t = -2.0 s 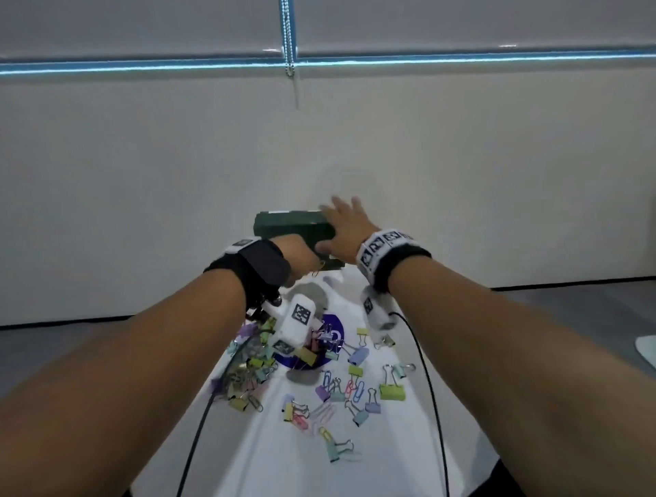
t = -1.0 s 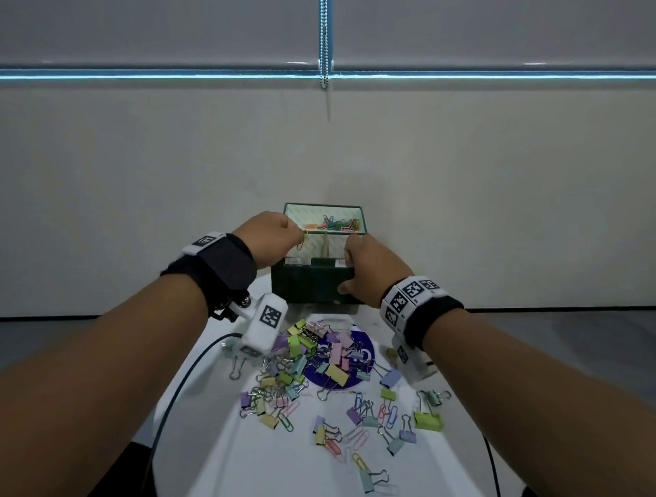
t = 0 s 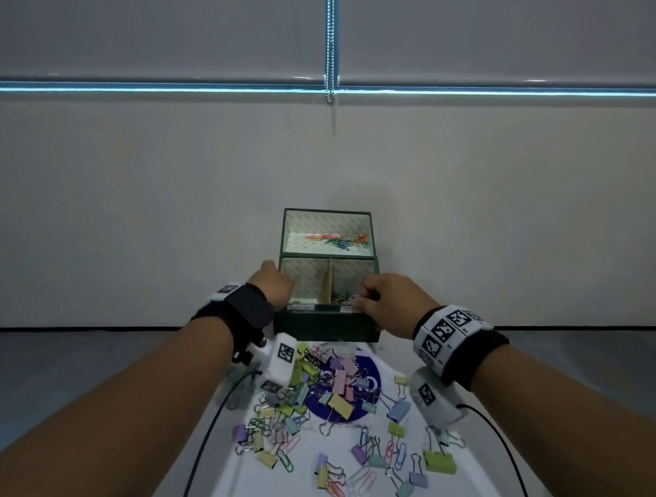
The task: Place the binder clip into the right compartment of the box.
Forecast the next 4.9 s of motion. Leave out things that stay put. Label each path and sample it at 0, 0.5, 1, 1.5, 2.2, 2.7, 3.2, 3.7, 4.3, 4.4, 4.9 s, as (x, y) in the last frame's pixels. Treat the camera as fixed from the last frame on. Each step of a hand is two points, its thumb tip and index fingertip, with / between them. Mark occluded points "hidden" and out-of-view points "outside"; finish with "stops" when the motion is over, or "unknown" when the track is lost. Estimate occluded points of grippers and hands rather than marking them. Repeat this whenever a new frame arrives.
bunch of coloured paper clips: (344, 242) (325, 238) (323, 239) (327, 242) hidden hidden hidden hidden hidden hidden hidden
right hand: (351, 304)/(364, 309) (322, 240)/(346, 242) (336, 245)/(336, 246) (340, 255)/(333, 255) (341, 248)/(349, 250) (345, 263)/(348, 268) (322, 247)/(320, 248) (363, 245)/(358, 235) (355, 248)/(360, 251) (359, 248)/(361, 249) (361, 254)/(354, 256)

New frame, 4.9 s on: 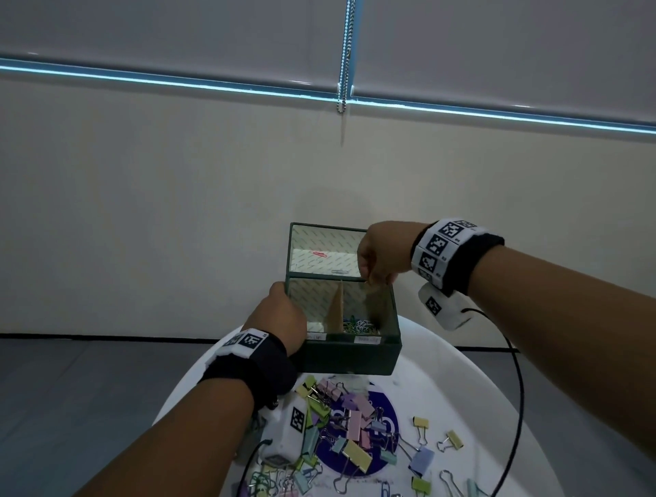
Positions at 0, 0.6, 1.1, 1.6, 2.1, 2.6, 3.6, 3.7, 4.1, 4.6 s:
right hand: (378, 279)/(370, 280) (371, 273)/(379, 265) (376, 272)/(367, 274) (345, 253)/(329, 252) (353, 278)/(347, 277) (362, 284)/(361, 281) (369, 269)/(347, 267) (366, 282)/(344, 277) (378, 283)/(385, 285) (369, 286)/(371, 276)

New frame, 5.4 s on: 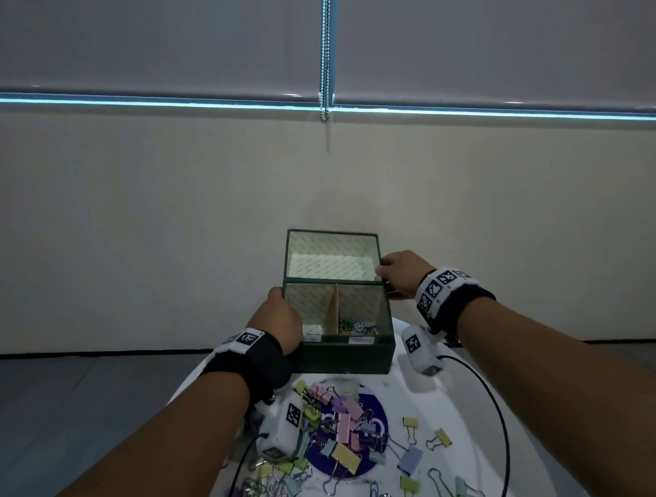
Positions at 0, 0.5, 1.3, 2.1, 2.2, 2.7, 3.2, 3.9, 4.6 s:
left hand: (290, 306)/(288, 300) (302, 311)/(279, 288) outside outside outside (335, 457)/(359, 455) (370, 487)/(389, 492) outside outside
right hand: (378, 270)/(374, 273) (369, 315)/(378, 275) outside outside outside (427, 489)/(381, 480) (431, 484)/(421, 491) outside outside

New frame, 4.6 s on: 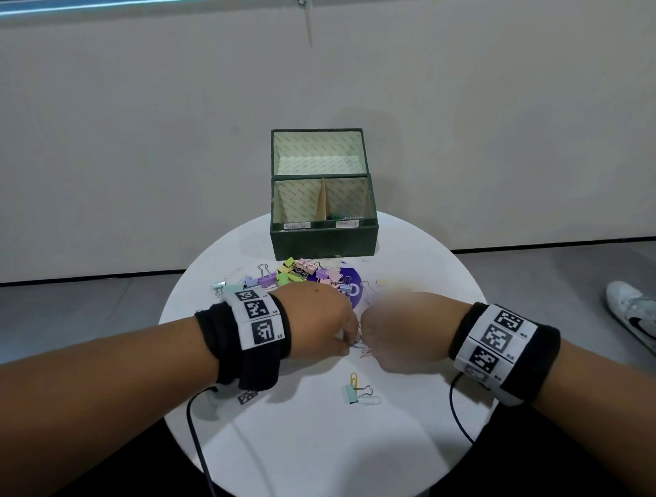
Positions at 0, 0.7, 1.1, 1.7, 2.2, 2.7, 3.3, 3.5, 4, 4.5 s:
left hand: (352, 347)/(354, 344) (342, 340)/(335, 349) (333, 191)/(330, 204) (255, 236)/(263, 235) (257, 288)/(269, 280) (259, 306)/(276, 307) (235, 302)/(247, 303) (235, 318)/(239, 313) (235, 325)/(248, 319) (240, 325)/(260, 318)
right hand: (379, 345)/(382, 346) (357, 190)/(341, 190) (363, 207)/(359, 195) (368, 208)/(360, 195) (304, 314)/(298, 296) (300, 316)/(285, 313) (310, 313)/(311, 307) (304, 315)/(308, 310) (309, 310)/(305, 313) (295, 277)/(292, 283)

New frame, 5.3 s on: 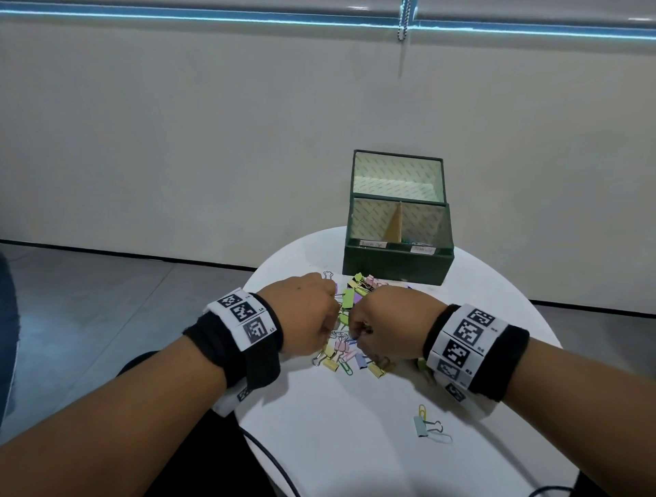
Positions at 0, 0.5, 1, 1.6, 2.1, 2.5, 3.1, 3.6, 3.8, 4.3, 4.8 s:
left hand: (323, 326)/(319, 334) (325, 308)/(337, 308) (337, 327)/(346, 325) (330, 324)/(329, 324) (338, 325)/(345, 321) (333, 316)/(329, 324) (424, 224)/(425, 231) (377, 364)/(374, 354) (356, 371)/(370, 353) (329, 353)/(346, 341) (356, 374)/(357, 372)
right hand: (359, 334)/(354, 334) (365, 333)/(369, 336) (369, 291)/(365, 295) (358, 333)/(356, 333) (413, 225)/(417, 229) (428, 234)/(431, 198) (429, 237)/(445, 204) (429, 238)/(444, 206) (429, 238)/(444, 206) (420, 239)/(423, 227) (381, 368)/(393, 361)

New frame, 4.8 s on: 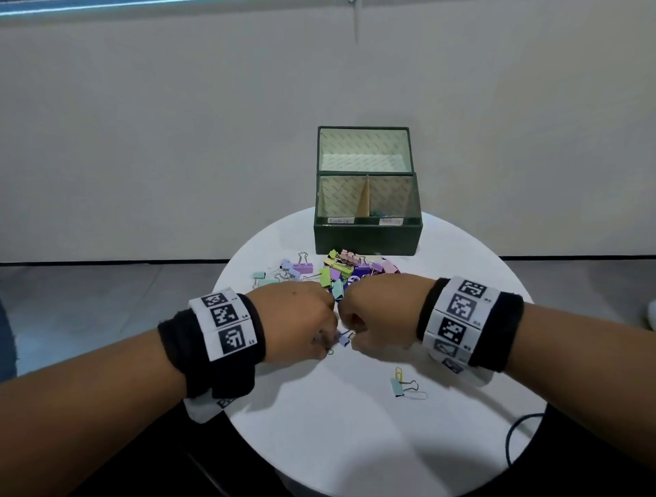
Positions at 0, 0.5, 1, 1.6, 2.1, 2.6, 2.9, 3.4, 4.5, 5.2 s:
yellow paper clip: (399, 375) (399, 375) hidden hidden (410, 191) hidden hidden hidden hidden hidden
small yellow binder clip: (451, 294) (451, 294) (451, 294) (451, 294) (451, 294) (451, 294) hidden hidden (413, 192) hidden
left hand: (329, 349)/(332, 347) (322, 345)/(326, 350) (332, 354)/(338, 361) (338, 349)/(341, 344) (372, 196)/(382, 198) (383, 193)/(394, 192) (309, 234)/(312, 232) (290, 276)/(296, 258) (323, 196)/(330, 193) (289, 242)/(296, 238)
right hand: (354, 340)/(364, 332) (378, 336)/(370, 336) (401, 369)/(401, 374) (403, 362)/(406, 370) (418, 187)/(408, 187) (413, 198)/(401, 190) (447, 293)/(441, 281) (447, 264)/(439, 263) (417, 195)/(406, 194) (393, 213)/(389, 215)

